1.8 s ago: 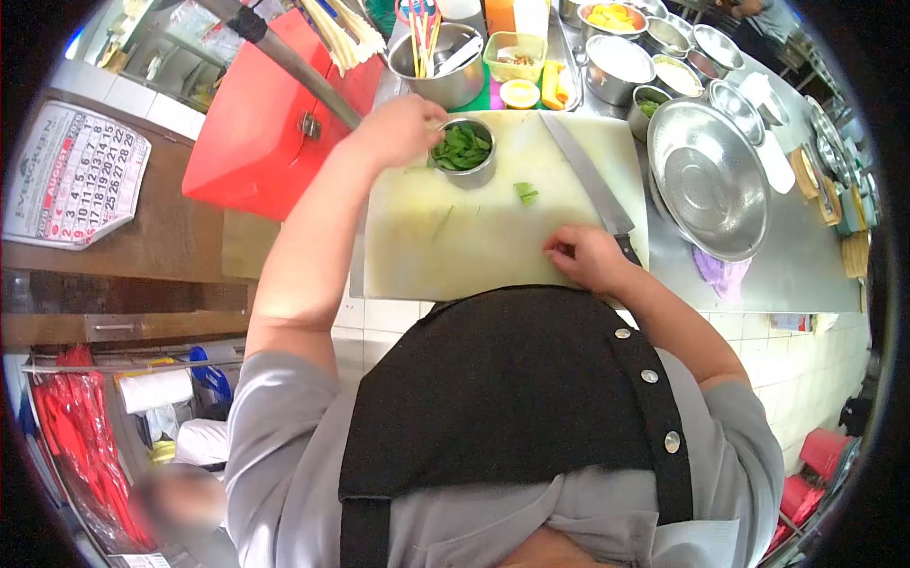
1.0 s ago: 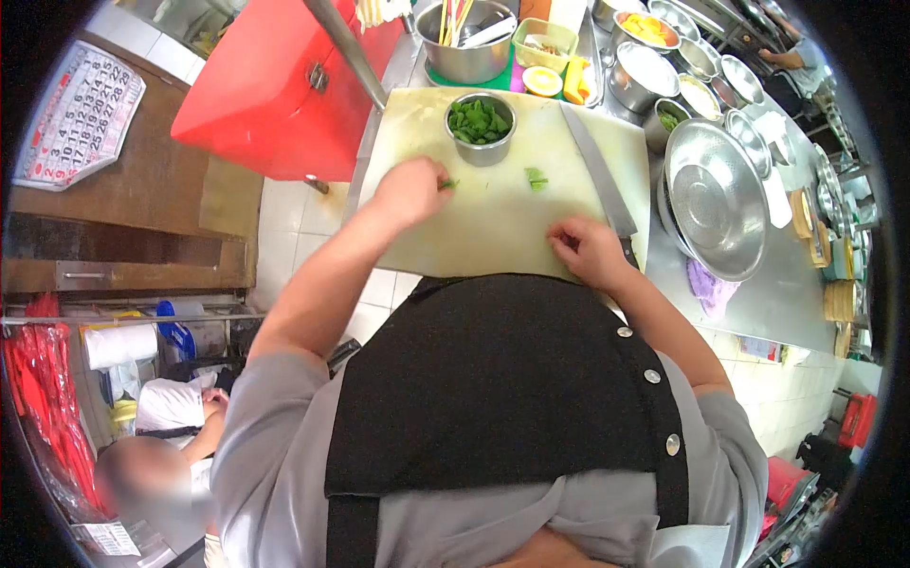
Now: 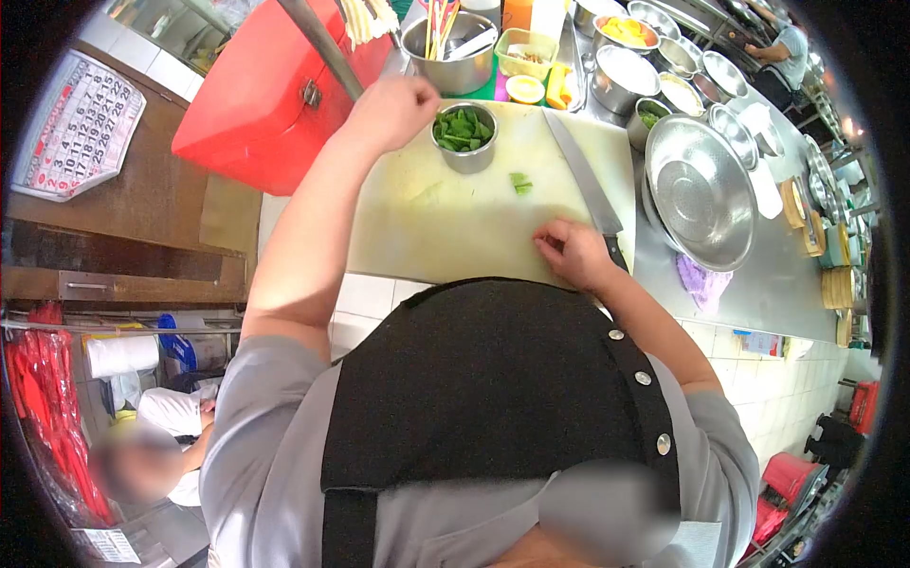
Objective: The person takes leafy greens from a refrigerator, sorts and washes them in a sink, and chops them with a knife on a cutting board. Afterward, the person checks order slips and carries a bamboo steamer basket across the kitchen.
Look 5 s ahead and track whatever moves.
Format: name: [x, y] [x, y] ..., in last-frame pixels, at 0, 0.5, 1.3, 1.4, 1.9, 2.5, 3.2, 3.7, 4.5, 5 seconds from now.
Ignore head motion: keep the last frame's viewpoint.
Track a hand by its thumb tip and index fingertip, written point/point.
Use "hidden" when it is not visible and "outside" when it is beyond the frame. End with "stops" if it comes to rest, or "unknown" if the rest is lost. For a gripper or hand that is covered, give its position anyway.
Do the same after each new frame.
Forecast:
small steel cup of chopped greens: [464, 136] [464, 136] [464, 136] [462, 134] [637, 67] [710, 126] [699, 134] stops
green stem scraps: [520, 183] [520, 183] [520, 183] [520, 183] [520, 183] [520, 183] [520, 183] [520, 184] [543, 193] [596, 313]
left hand: [438, 111]/[428, 108] [423, 191]/[415, 191] [398, 132]/[389, 128] [406, 165]/[392, 144] [407, 165]/[392, 141] [407, 165]/[394, 143] [408, 166]/[394, 145] [405, 163]/[390, 143] [407, 165]/[393, 143] [527, 195]/[526, 165]
right hand: [542, 245]/[543, 240] [539, 245]/[540, 241] [517, 177]/[509, 166] [499, 166]/[492, 156] [662, 95]/[660, 91] [717, 139]/[716, 139] [546, 181]/[537, 168] [521, 192]/[524, 188] [540, 193]/[544, 197] [597, 307]/[594, 307]

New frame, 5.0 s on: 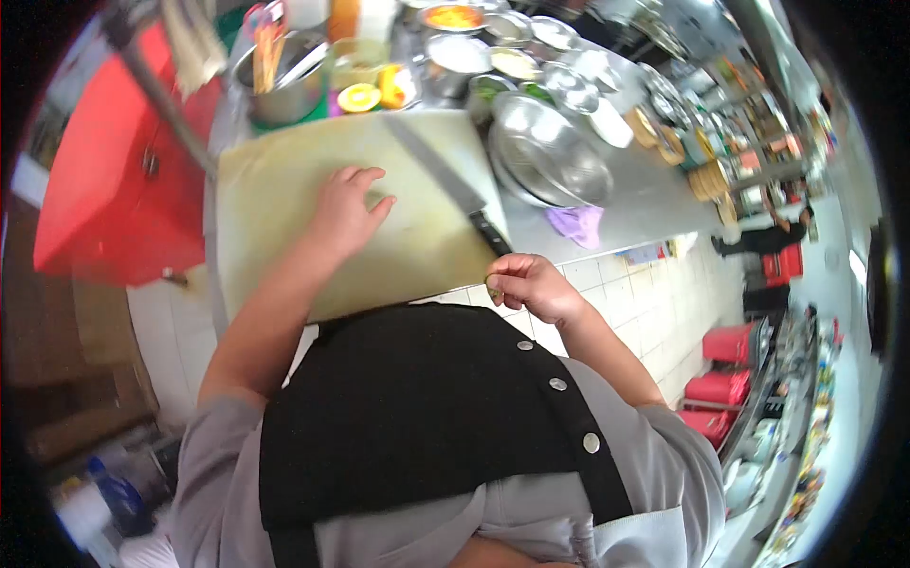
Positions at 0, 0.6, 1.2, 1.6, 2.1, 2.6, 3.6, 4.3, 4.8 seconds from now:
large steel colander: [552, 151] [576, 148] [576, 84] [567, 145] [577, 145] [573, 144] [559, 132] [595, 107] [566, 146]
green stem scraps: [493, 288] [595, 268] [534, 157] [534, 157] [534, 157] [534, 157] [534, 157] [534, 157] hidden
left hand: [387, 202]/[379, 172] [543, 180]/[530, 155] [537, 132]/[519, 114] [529, 162]/[522, 137] [372, 203]/[366, 195] [374, 195]/[367, 191] [376, 186]/[375, 182] [495, 131]/[487, 127] [524, 207]/[518, 208]
right hand: [492, 283]/[489, 284] [624, 264]/[620, 263] [585, 148]/[577, 146] [621, 204]/[617, 196] [609, 239]/[606, 231] [564, 197]/[565, 183] [583, 186]/[579, 180] [616, 168]/[613, 160] [574, 228]/[581, 202]

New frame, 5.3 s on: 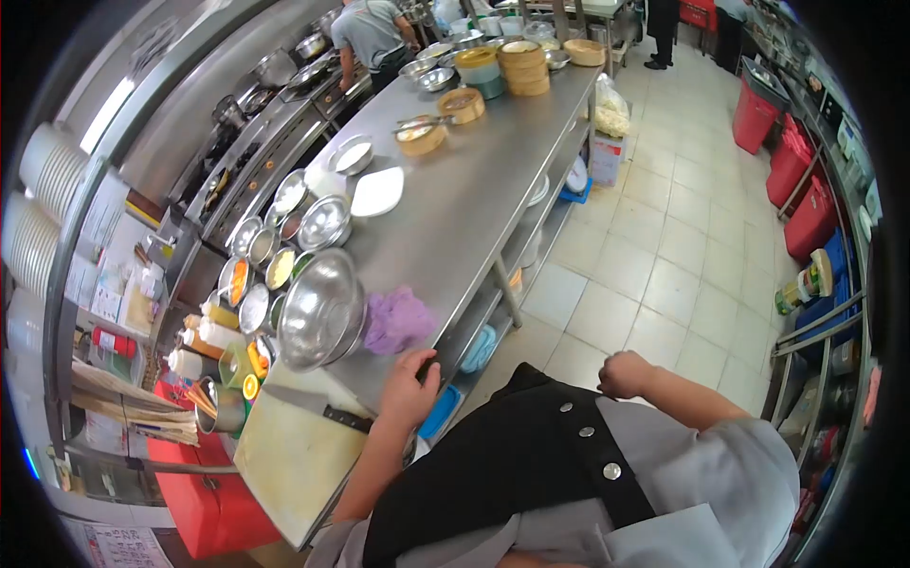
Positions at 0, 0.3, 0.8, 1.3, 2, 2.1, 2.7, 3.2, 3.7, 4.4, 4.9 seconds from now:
metal tongs: [424, 122] [424, 122] [424, 122] [424, 122] [424, 122] [421, 124] [403, 161] [419, 228] [446, 215] [418, 194] [344, 200]
bamboo steamer with stained white dish: [522, 55] [522, 55] [522, 55] [522, 55] [519, 55] [519, 46] [449, 92] [410, 123] stops
left hand: [435, 366]/[432, 356] [500, 311]/[498, 302] [509, 193]/[509, 192] [451, 201]/[441, 195] [450, 123]/[452, 137] [443, 114]/[452, 125] [434, 162]/[438, 165] [449, 231]/[457, 234] [443, 230]/[448, 234] [408, 208]/[408, 208] [354, 199]/[351, 203]
right hand: [600, 389]/[608, 384] [627, 336]/[628, 336] [645, 242]/[646, 245] [555, 63]/[556, 71] [532, 44]/[540, 52] [533, 37]/[538, 45] [462, 70]/[469, 78] [425, 106]/[434, 113] [422, 107]/[433, 113] [501, 150]/[498, 153] [496, 77]/[490, 72]

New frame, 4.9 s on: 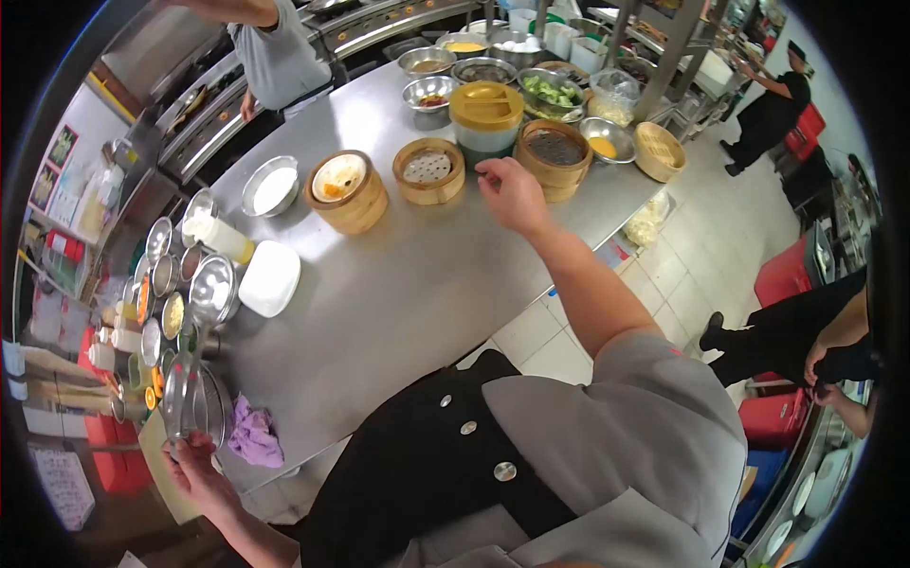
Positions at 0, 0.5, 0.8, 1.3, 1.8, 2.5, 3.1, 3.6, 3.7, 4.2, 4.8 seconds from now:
metal tongs: [188, 381] [177, 378] [184, 351] [181, 366] [186, 367] [107, 425] [80, 448] [58, 422] hidden hidden hidden
bamboo steamer with perforated liner: [428, 170] [456, 204] [559, 139] stops
left hand: [179, 446]/[180, 435] [170, 439]/[174, 429] [173, 419]/[179, 408] [170, 434]/[178, 421] [177, 434]/[183, 427] [154, 437]/[170, 425] [85, 440]/[90, 436] [57, 422]/[62, 419] [57, 421]/[61, 421] [74, 434]/[74, 423] [113, 534]/[111, 521]
right hand: [484, 180]/[482, 164] [474, 234]/[481, 211] [569, 178]/[585, 160] [566, 157]/[574, 144] [513, 204]/[513, 184] [445, 322]/[443, 319] [410, 342]/[412, 340] [403, 381]/[411, 377] [387, 392]/[401, 389] [319, 375]/[328, 372] [361, 159]/[370, 160]

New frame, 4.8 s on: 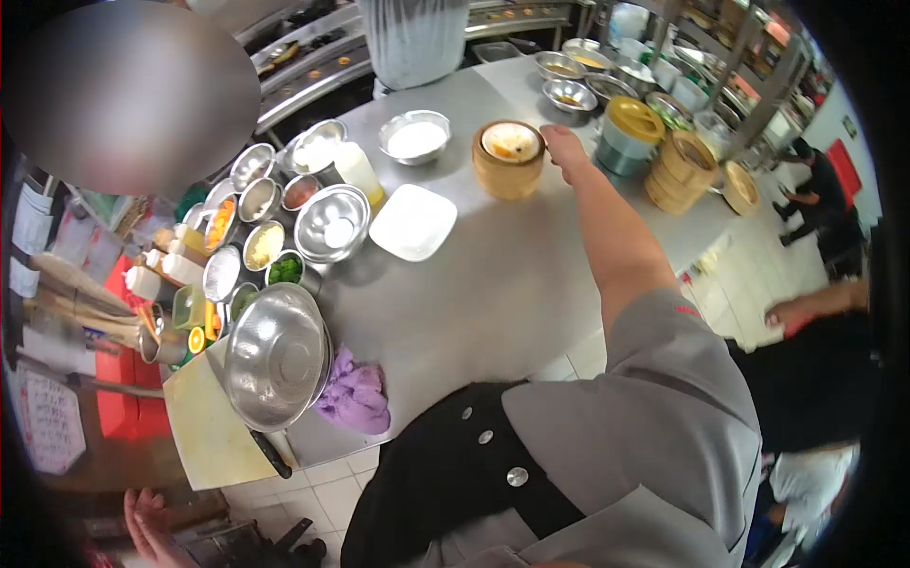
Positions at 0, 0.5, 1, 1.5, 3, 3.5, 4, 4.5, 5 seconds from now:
bamboo steamer with stained white dish: [509, 148] [504, 155] [474, 310] [451, 319] stops
bamboo steamer with white dish: [506, 180] [506, 187] [473, 346] [466, 356] [450, 365] [450, 365] [450, 365] hidden hidden
left hand: [134, 513]/[129, 491] [399, 385]/[389, 363] [429, 323]/[425, 308] [413, 340]/[404, 325] [21, 235]/[28, 235] unknown
right hand: [541, 131]/[540, 135] [521, 131]/[510, 136] [486, 271]/[473, 268] [457, 279]/[444, 278] [544, 280]/[547, 278] [545, 278]/[547, 276] stops

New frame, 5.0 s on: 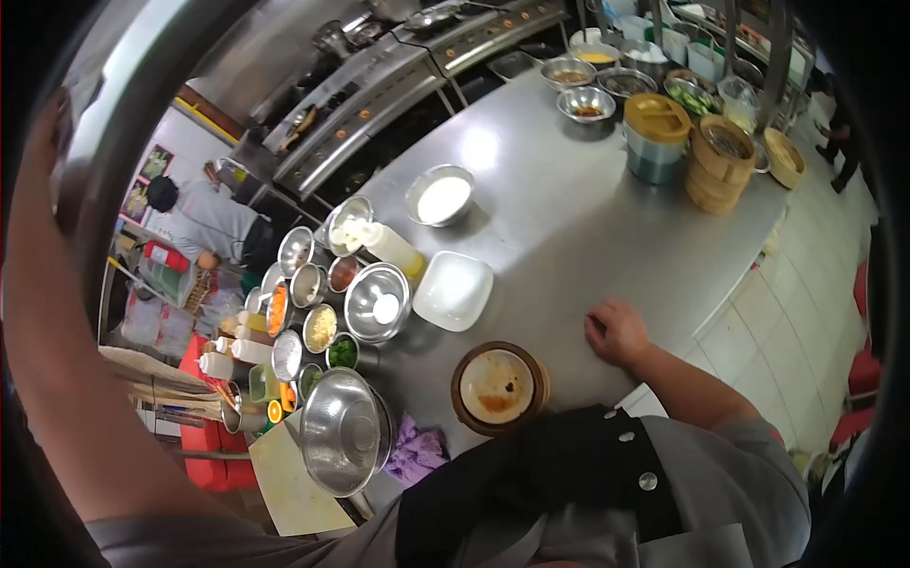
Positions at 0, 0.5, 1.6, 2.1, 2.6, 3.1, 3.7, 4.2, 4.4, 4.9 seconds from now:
bamboo steamer with stained white dish: [498, 386] [498, 386] [498, 386] [498, 386] [495, 377] [487, 397] [396, 524] outside outside outside
bamboo steamer with white dish: hidden hidden hidden hidden [519, 413] [505, 447] outside hidden hidden hidden
right hand: [592, 323]/[595, 321] [592, 319]/[595, 317] [589, 320]/[591, 319] [586, 320]/[591, 319] [521, 337]/[526, 348] [511, 352]/[510, 370] [400, 481]/[393, 481] [320, 564]/outside [305, 564]/outside [247, 549]/[260, 553]

